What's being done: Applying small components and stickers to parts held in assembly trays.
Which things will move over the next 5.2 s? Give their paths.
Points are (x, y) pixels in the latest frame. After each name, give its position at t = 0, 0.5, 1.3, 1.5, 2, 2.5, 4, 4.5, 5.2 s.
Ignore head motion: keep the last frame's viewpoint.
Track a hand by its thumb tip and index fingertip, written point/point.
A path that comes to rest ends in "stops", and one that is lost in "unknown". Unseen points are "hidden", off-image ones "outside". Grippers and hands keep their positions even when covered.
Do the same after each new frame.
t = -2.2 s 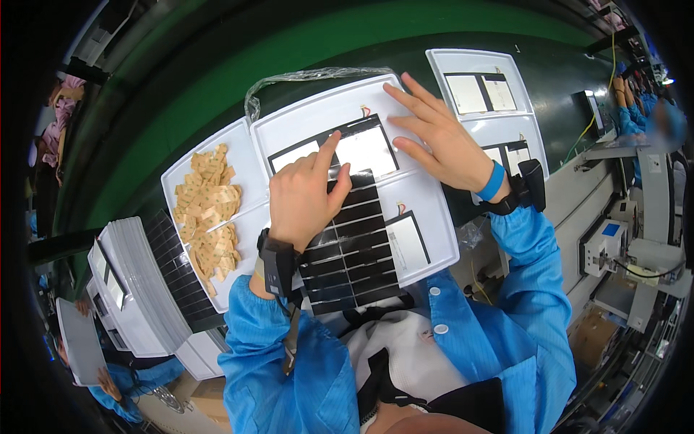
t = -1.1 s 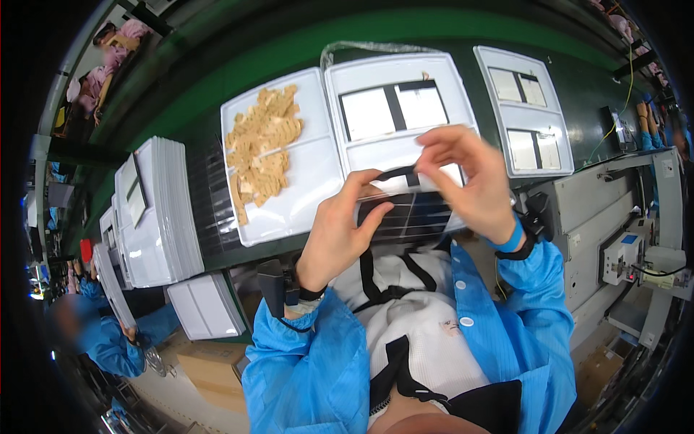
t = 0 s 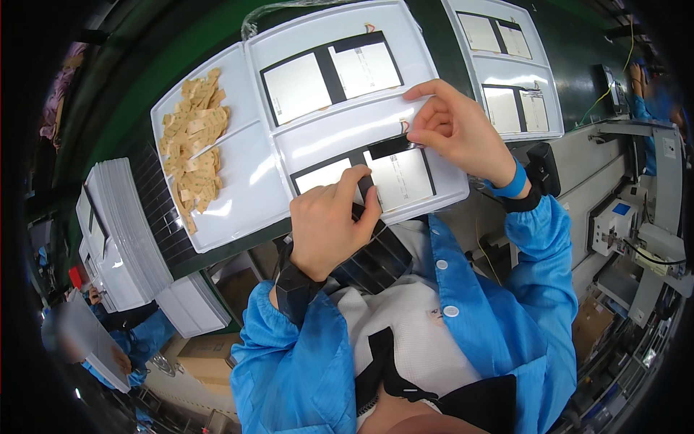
sheet of black sticker strips: (367, 252) (371, 253) (358, 257) (315, 250) (317, 257) (368, 225) (365, 193) (376, 206) (338, 169)
white tray with two batteries: (349, 115) (349, 115) (349, 115) (349, 115) (363, 97) (512, 54) (493, 65) stops
black sticker strip: (389, 146) (388, 148) (393, 143) (393, 143) (419, 136) (543, 86) (524, 93) stops
black sticker strip: hidden hidden hidden hidden hidden hidden (398, 130) (378, 141) (373, 42)
left hand: (370, 192)/(367, 176) (366, 189)/(378, 151) (356, 190)/(350, 168) (299, 179)/(281, 192) (290, 179)/(275, 194) (371, 160)/(359, 158) (301, 160)/(279, 136) (364, 152)/(352, 130) (354, 92)/(334, 67)
right hand: (411, 137)/(409, 102) (406, 139)/(408, 103) (430, 172)/(425, 131) (449, 154)/(456, 116) (468, 120)/(481, 110) (570, 88)/(567, 71) (400, 143)/(398, 86) (399, 141)/(403, 76) (392, 34)/(388, 16)

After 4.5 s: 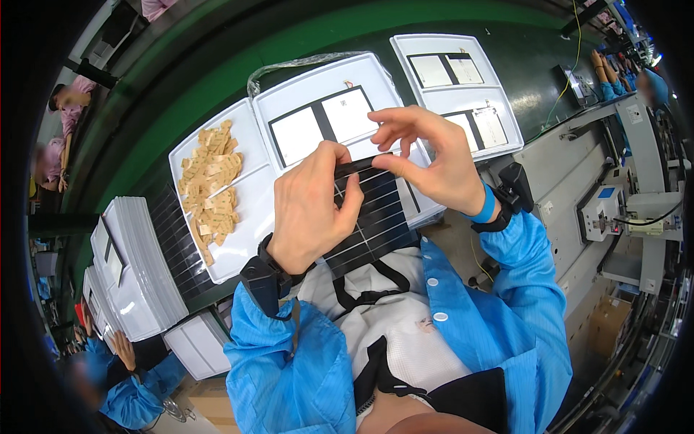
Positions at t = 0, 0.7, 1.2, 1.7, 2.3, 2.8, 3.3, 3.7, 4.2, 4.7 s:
sheet of black sticker strips: (367, 217) (335, 200) (333, 191) (334, 191) (334, 191) (336, 193) (320, 196) (333, 215) (280, 282) (320, 270)
black sticker strip: (361, 165) (352, 93) (340, 99) (342, 100) (345, 101) (339, 97) stops
black sticker strip: hidden hidden hidden hidden hidden hidden (281, 165) (299, 181) (393, 158) (378, 177)
left hand: (353, 177)/(341, 161) (341, 135)/(323, 117) (339, 140)/(325, 109) (339, 142)/(329, 106) (340, 139)/(326, 107) (326, 139)/(309, 94) (299, 174)/(266, 139) (320, 187)/(281, 148) (205, 271)/(186, 219) (367, 217)/(355, 225)
right hand: (377, 164)/(372, 115) (366, 84)/(361, 69) (354, 92)/(354, 74) (352, 96)/(354, 77) (371, 88)/(368, 67) (362, 119)/(353, 101) (358, 136)/(351, 96) (332, 152)/(323, 107) (413, 149)/(407, 114) (392, 169)/(390, 139)

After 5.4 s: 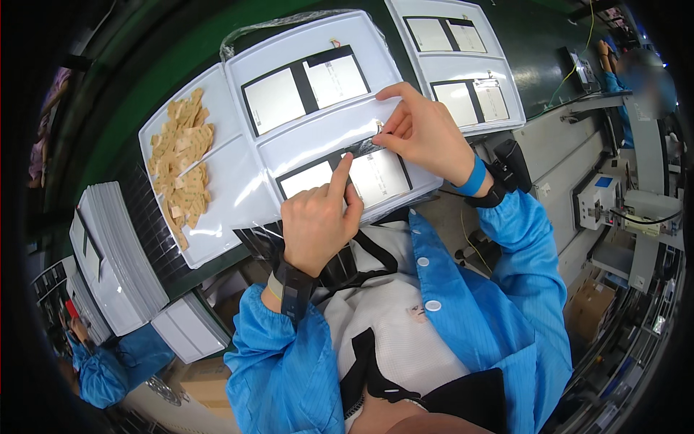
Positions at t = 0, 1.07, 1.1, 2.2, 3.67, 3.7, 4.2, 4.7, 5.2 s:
sheet of black sticker strips: (304, 250) (278, 268) (280, 268) (308, 248) (320, 166) (320, 164) (333, 188) (343, 174) (324, 156)
white tray with two batteries: (323, 120) (324, 128) (326, 129) (454, 55) (459, 61) stops
black sticker strip: (327, 55) (329, 60) (330, 61) (457, 8) (471, 24) stops
black sticker strip: (365, 146) (363, 146) (363, 146) (465, 69) (490, 85) stops
black sticker strip: hidden hidden hidden hidden (355, 114) (354, 112) (340, 140) (332, 124) (325, 61)
left hand: (348, 190)/(352, 154) (281, 190)/(266, 209) (281, 190)/(266, 208) (315, 155)/(304, 165) (261, 148)/(255, 149) (259, 153)/(252, 153) (330, 148)/(320, 137) (343, 135)/(320, 117) (323, 91)/(302, 81)
right hand: (379, 141)/(382, 102) (415, 140)/(423, 121) (413, 138)/(422, 123) (504, 67)/(502, 57) (370, 134)/(362, 88) (369, 132)/(362, 87) (362, 149)/(340, 81) (374, 113)/(350, 72) (342, 51)/(341, 30)

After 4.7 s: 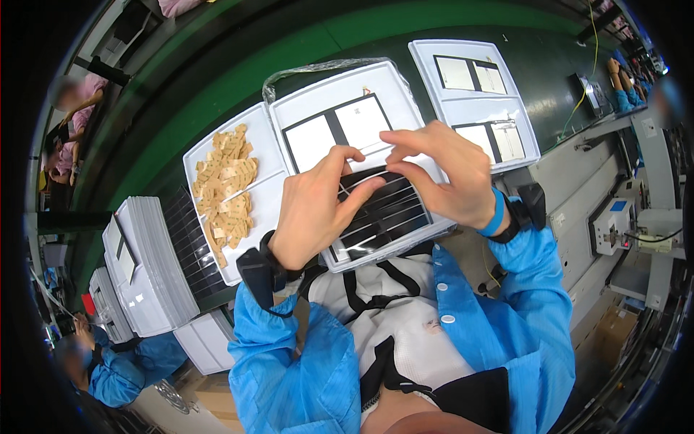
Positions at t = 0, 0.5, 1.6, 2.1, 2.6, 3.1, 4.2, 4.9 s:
sheet of black sticker strips: (374, 213) (357, 194) (356, 195) (359, 195) (357, 186) (364, 226) (367, 280) (369, 283)
black sticker strip: (367, 171) (356, 108) stops
black sticker strip: hidden hidden hidden hidden hidden (328, 189) (396, 185) (393, 186)
left hand: (374, 178)/(355, 163) (356, 136)/(337, 126) (353, 139)/(341, 115) (353, 136)/(339, 117) (340, 148)/(313, 114) (326, 203)/(307, 193) (380, 223)/(376, 203) (378, 224)/(381, 191)
right hand: (400, 161)/(381, 130) (371, 98)/(370, 79) (367, 103)/(371, 77) (366, 115)/(349, 95) (378, 138)/(369, 111) (368, 179)/(367, 146) (412, 173)/(404, 142) (403, 179)/(406, 143)

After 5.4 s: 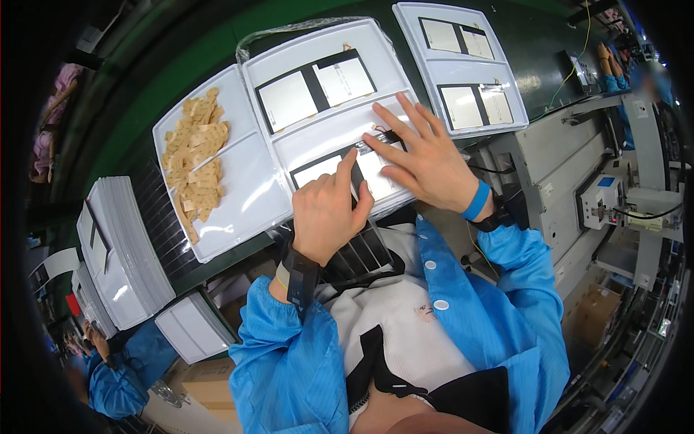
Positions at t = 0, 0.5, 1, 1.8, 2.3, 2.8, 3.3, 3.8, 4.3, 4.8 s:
sheet of black sticker strips: (349, 250) (304, 248) (303, 245) (334, 236) (336, 228) (360, 139) (344, 164) (354, 176) (356, 171) (332, 155)
white tray with two batteries: (332, 120) (336, 116) (342, 116) (468, 75) (459, 73) (462, 67) stops
black sticker strip: (337, 59) (337, 58) (343, 51) (479, 21) (464, 31) stops
black sticker strip: (376, 142) (375, 141) (383, 136) (507, 103) (490, 90) stops
black sticker strip: hidden hidden hidden hidden hidden hidden (378, 100) (364, 124) (355, 128) (346, 66)
left hand: (362, 184)/(358, 151) (290, 175)/(277, 188) (286, 174)/(276, 187) (357, 164)/(341, 162) (323, 177)/(328, 163) (314, 120)/(310, 102) (274, 129)/(286, 148) (354, 137)/(333, 117) (364, 143)/(331, 120) (343, 100)/(322, 85)
right hand: (385, 173)/(366, 138) (420, 131)/(426, 113) (430, 120)/(438, 113) (529, 91)/(526, 67) (506, 80)/(507, 67) (420, 105)/(403, 68) (384, 115)/(376, 93) (370, 133)/(366, 117) (392, 119)/(390, 102) (369, 57)/(366, 45)

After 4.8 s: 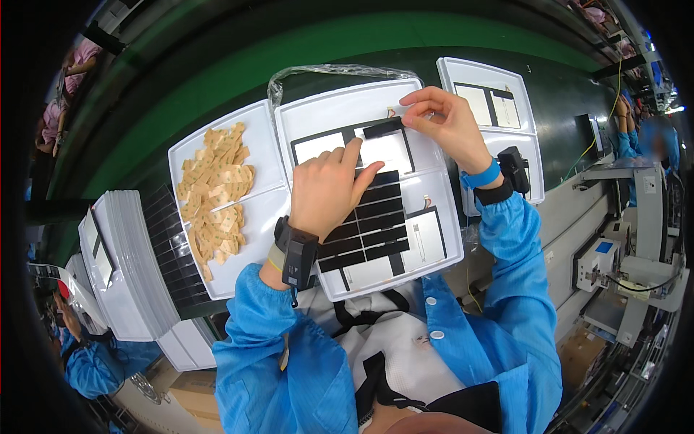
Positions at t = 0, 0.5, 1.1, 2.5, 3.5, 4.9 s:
sheet of black sticker strips: (358, 222) (358, 220) (359, 221) (365, 234) (315, 310) (364, 309)
black sticker strip: hidden hidden hidden hidden (432, 207) (410, 214)
left hand: (375, 166)/(356, 145) (370, 171)/(357, 145) (368, 172)/(361, 133) (363, 179)/(350, 141) (249, 281)/(255, 259) (382, 250)/(393, 218)
right hand: (408, 121)/(405, 105) (396, 122)/(394, 103) (395, 126)/(397, 105) (388, 189)/(384, 153) (460, 205)/(457, 177) (425, 207)/(432, 181)

